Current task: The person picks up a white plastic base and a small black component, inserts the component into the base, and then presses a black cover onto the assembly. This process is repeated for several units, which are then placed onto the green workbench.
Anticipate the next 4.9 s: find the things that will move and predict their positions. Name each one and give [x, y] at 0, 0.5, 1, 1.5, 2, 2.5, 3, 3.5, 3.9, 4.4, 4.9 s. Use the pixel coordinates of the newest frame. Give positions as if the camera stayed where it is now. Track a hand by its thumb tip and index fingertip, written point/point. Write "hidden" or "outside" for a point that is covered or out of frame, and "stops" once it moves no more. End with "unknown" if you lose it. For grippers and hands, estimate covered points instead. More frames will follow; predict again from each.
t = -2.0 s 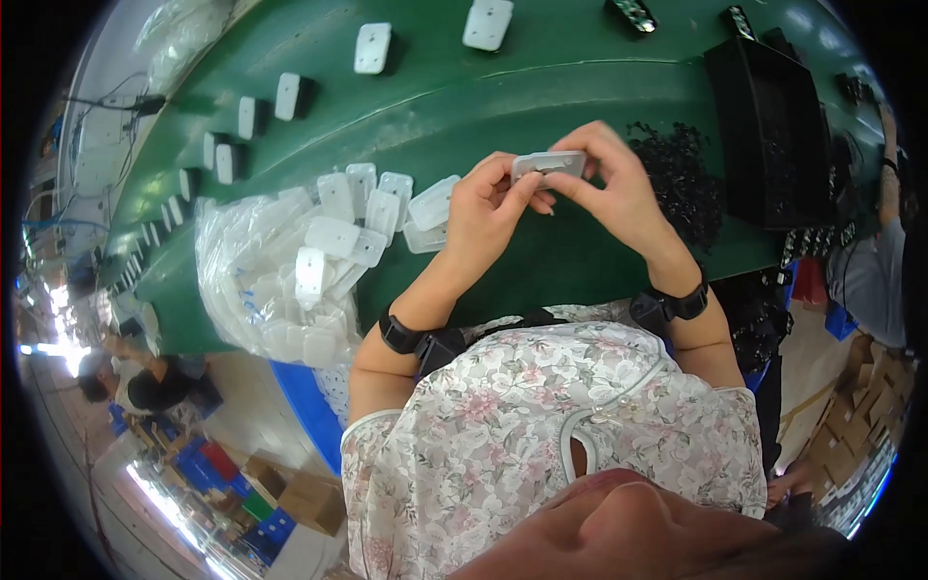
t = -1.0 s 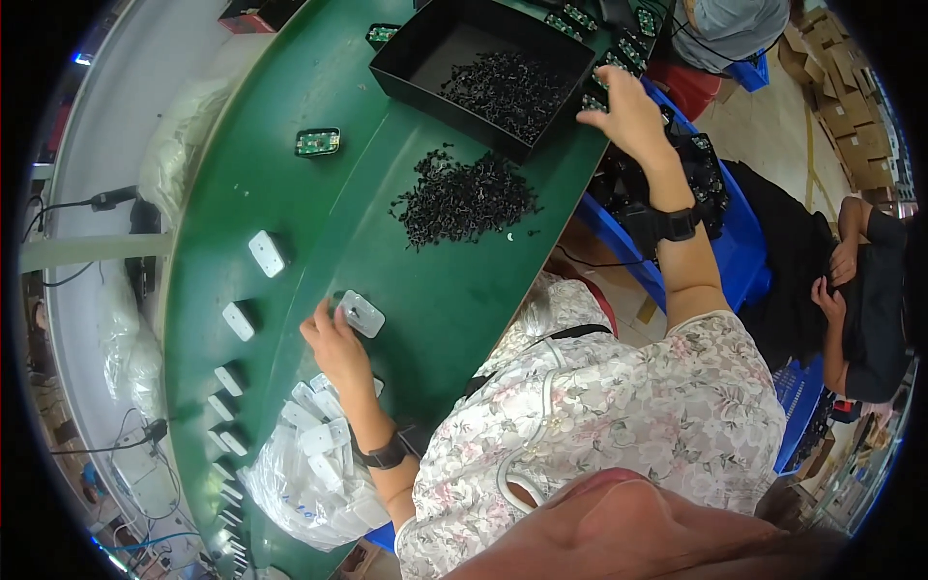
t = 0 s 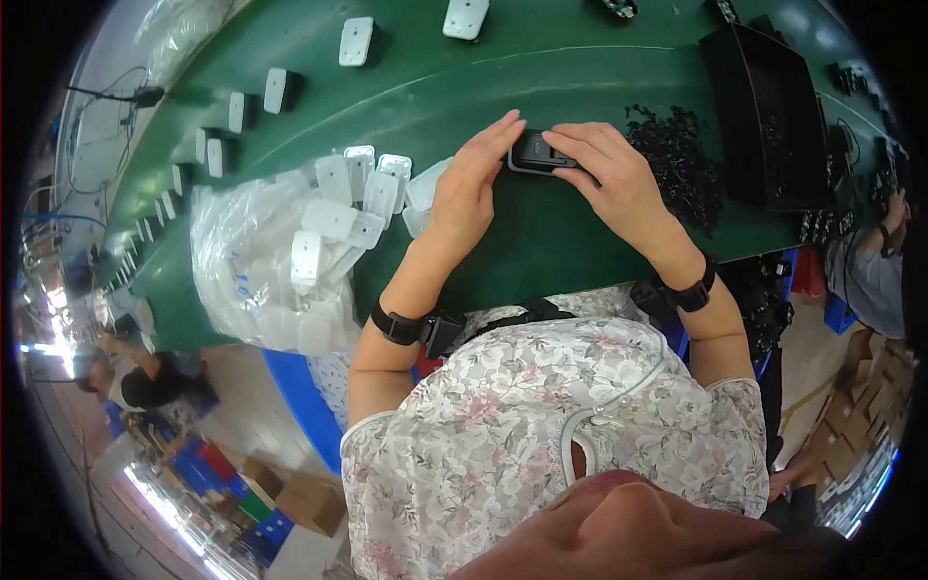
white plastic base: [528, 168] [512, 147] [519, 128] [526, 130] [497, 138] [452, 150] [288, 91] [283, 86] [275, 101] stops
black plastic cover: [542, 151] [512, 131] [520, 146] [530, 144] [542, 150] [423, 139] [298, 100] [297, 95] [287, 99] stops
white plastic base: [428, 184] [428, 184] [428, 184] [428, 184] [428, 184] [428, 184] [428, 184] [428, 184] [458, 173] [491, 148] [579, 151]
left hand: [492, 167]/[517, 123] [493, 193]/[531, 151] [492, 200]/[542, 161] [494, 204]/[533, 158] [524, 177]/[541, 137] [479, 137]/[468, 108] [290, 95]/[304, 101] [305, 84]/[284, 88] [452, 178]/[453, 147] [472, 149]/[465, 132] [567, 155]/[572, 140]
right hand: [566, 172]/[554, 134] [559, 178]/[542, 145] [573, 195]/[553, 158] [565, 191]/[543, 155] [572, 165]/[554, 132] [501, 127]/[492, 70] [515, 106]/[502, 64] [581, 106]/[571, 76] [656, 116]/[667, 95] [660, 126]/[664, 122] [585, 144]/[588, 140]

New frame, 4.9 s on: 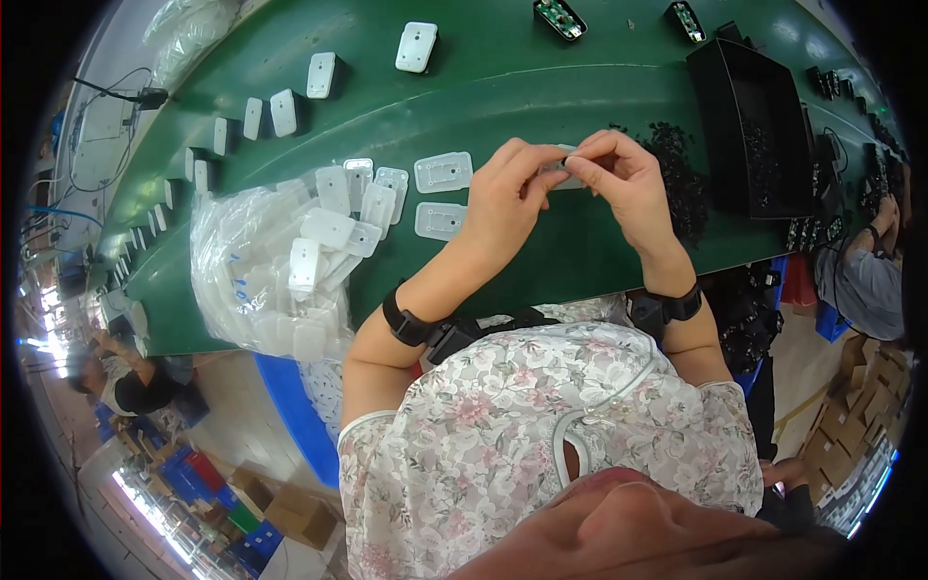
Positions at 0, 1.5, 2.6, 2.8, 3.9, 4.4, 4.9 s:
white plastic base: [568, 167] [540, 158] [535, 135] [539, 125] [541, 148] [543, 144] [547, 139]
black plastic cover: [560, 19] [560, 19] [569, 33] [589, 82] [541, 132] [547, 125] [531, 114]
small black component: [567, 157] [533, 169] [533, 137] [539, 129] hidden hidden hidden
left hand: [557, 172]/[562, 157] [530, 177]/[529, 171] [540, 151]/[516, 118] [539, 157]/[528, 117] [514, 172]/[528, 131] [515, 133]/[515, 98] [524, 122]/[520, 110]
right hand: [574, 160]/[577, 157] [544, 178]/[558, 169] [556, 43]/[565, 11] [598, 94]/[600, 61] [568, 153]/[544, 117] [551, 122]/[534, 90] [557, 109]/[530, 90]

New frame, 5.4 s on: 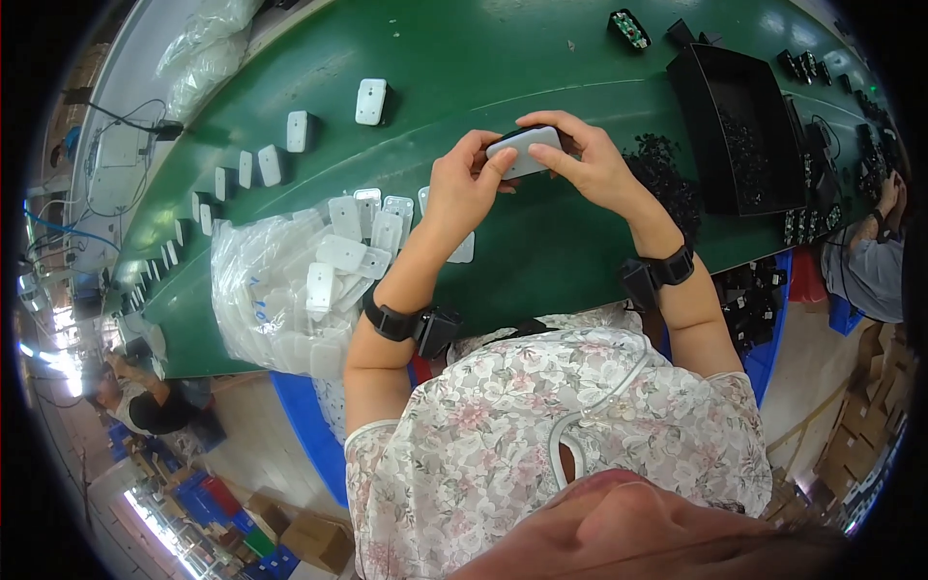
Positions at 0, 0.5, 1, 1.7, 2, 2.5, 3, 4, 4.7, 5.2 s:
white plastic base: [523, 152] [452, 48] [449, 54] [387, 76] stops
black plastic cover: [528, 130] [457, 65] [463, 63] [406, 78] stops
white plastic base: [426, 200] [426, 200] [426, 200] [444, 193] [477, 235] [479, 253] [480, 271] [469, 193] [466, 181] [458, 208]
small black component: hidden hidden hidden hidden hidden hidden [522, 191] [484, 195] [484, 193] [491, 179]
left hand: [509, 148]/[504, 139] [440, 50]/[440, 63] [439, 59]/[414, 67] [473, 184]/[465, 162] [527, 186]/[519, 174] [517, 196]/[515, 184] [516, 194]/[511, 188] [478, 206]/[482, 193] [483, 201]/[483, 191] [498, 197]/[493, 193]
right hand: [534, 150]/[523, 120] [648, 120]/[644, 106] [615, 157]/[621, 149] [595, 137]/[596, 136] [539, 158]/[542, 162] [537, 166]/[537, 165] [528, 187]/[527, 182] [499, 193]/[506, 191] [496, 189]/[510, 193] [511, 186]/[513, 185]

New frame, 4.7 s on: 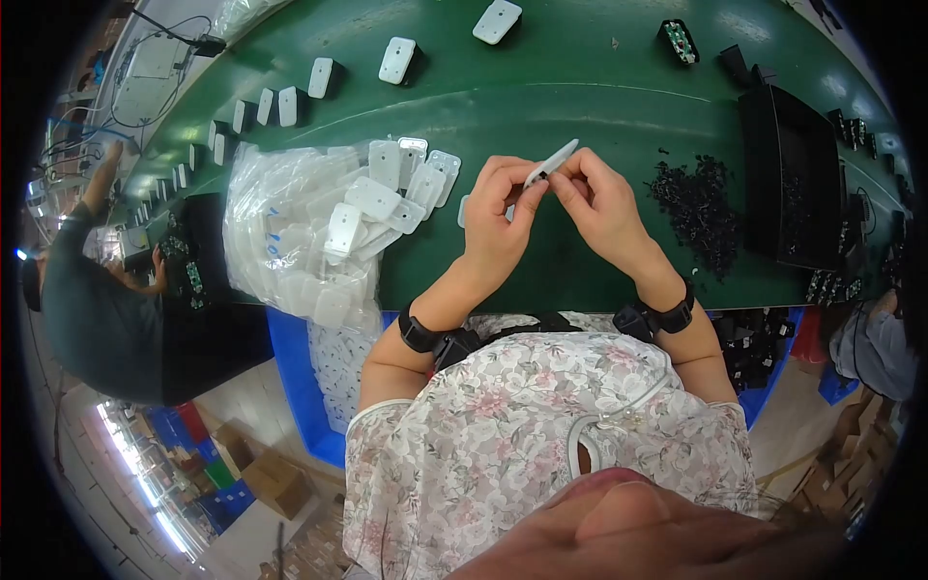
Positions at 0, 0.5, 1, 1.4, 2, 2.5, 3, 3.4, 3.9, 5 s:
white plastic base: [551, 162] [564, 169] [580, 193] [569, 151] [568, 129] [571, 146] [566, 162] [577, 150] [590, 136] [512, 35]
black plastic cover: [679, 42] [679, 42] [679, 42] [679, 42] [646, 30] [598, 128] [569, 143] [586, 131] [619, 118] [518, 55]
white plastic base: [464, 212] [464, 212] [464, 212] [464, 212] [464, 212] [464, 212] [464, 212] [464, 212] [464, 212] [483, 232]
small black component: [542, 175] [551, 163] [559, 151] [566, 142] [568, 124] [576, 150] hidden hidden hidden hidden
left hand: [539, 183]/[542, 173] [557, 183]/[553, 178] [569, 192]/[570, 191] [543, 125]/[550, 122] [573, 157]/[549, 107] [537, 156]/[552, 111] [523, 166]/[562, 135] [560, 154]/[567, 115] [573, 145]/[569, 132] [494, 219]/[489, 199]
right hand: [556, 175]/[568, 182] [570, 175]/[573, 175] [582, 193]/[593, 193] [595, 152]/[597, 140] [640, 33]/[656, 11] [616, 149]/[609, 109] [590, 168]/[571, 132] [600, 135]/[584, 103] [596, 134]/[602, 99] [669, 190]/[677, 189]

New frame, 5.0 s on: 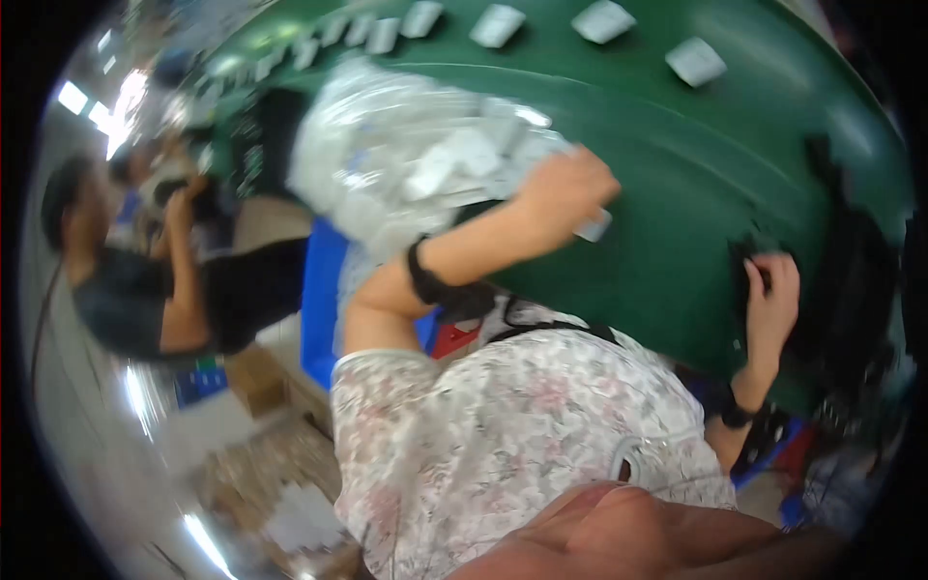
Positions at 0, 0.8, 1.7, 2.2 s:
white plastic base: [592, 223] [673, 199] [684, 198] [677, 171]
small black component: hidden [724, 180] [709, 177] [692, 180]
left hand: [599, 215]/[603, 194] [688, 180]/[682, 167] [684, 184]/[686, 168] [663, 161]/[665, 166]
right hand: [756, 261]/[762, 264] [728, 182]/[719, 166] [715, 181]/[713, 181] [701, 188]/[703, 190]

